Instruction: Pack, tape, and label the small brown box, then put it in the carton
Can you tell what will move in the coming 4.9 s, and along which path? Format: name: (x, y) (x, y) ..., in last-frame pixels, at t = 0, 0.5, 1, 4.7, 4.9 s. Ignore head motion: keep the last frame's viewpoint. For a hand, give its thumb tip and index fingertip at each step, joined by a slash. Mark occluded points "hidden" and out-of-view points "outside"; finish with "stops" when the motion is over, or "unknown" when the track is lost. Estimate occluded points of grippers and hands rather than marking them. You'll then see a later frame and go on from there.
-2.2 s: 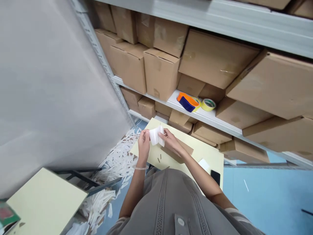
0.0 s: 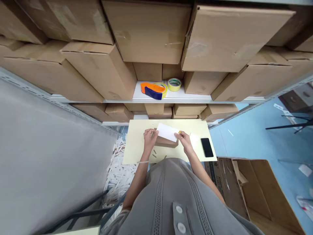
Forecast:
small brown box: (167, 141) (167, 141) (167, 141) outside outside
white shipping label: (167, 133) (165, 134) (164, 136) outside outside
right hand: (175, 133)/(176, 136) (171, 134)/(173, 135) (171, 135)/(172, 136) outside unknown

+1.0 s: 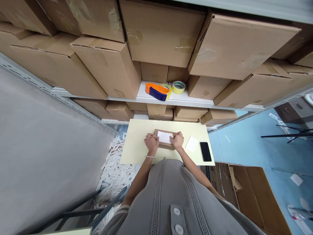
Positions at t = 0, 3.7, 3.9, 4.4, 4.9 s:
small brown box: (165, 140) outside outside outside hidden
white shipping label: (165, 137) outside outside hidden hidden
right hand: (171, 137)/(172, 138) outside unknown

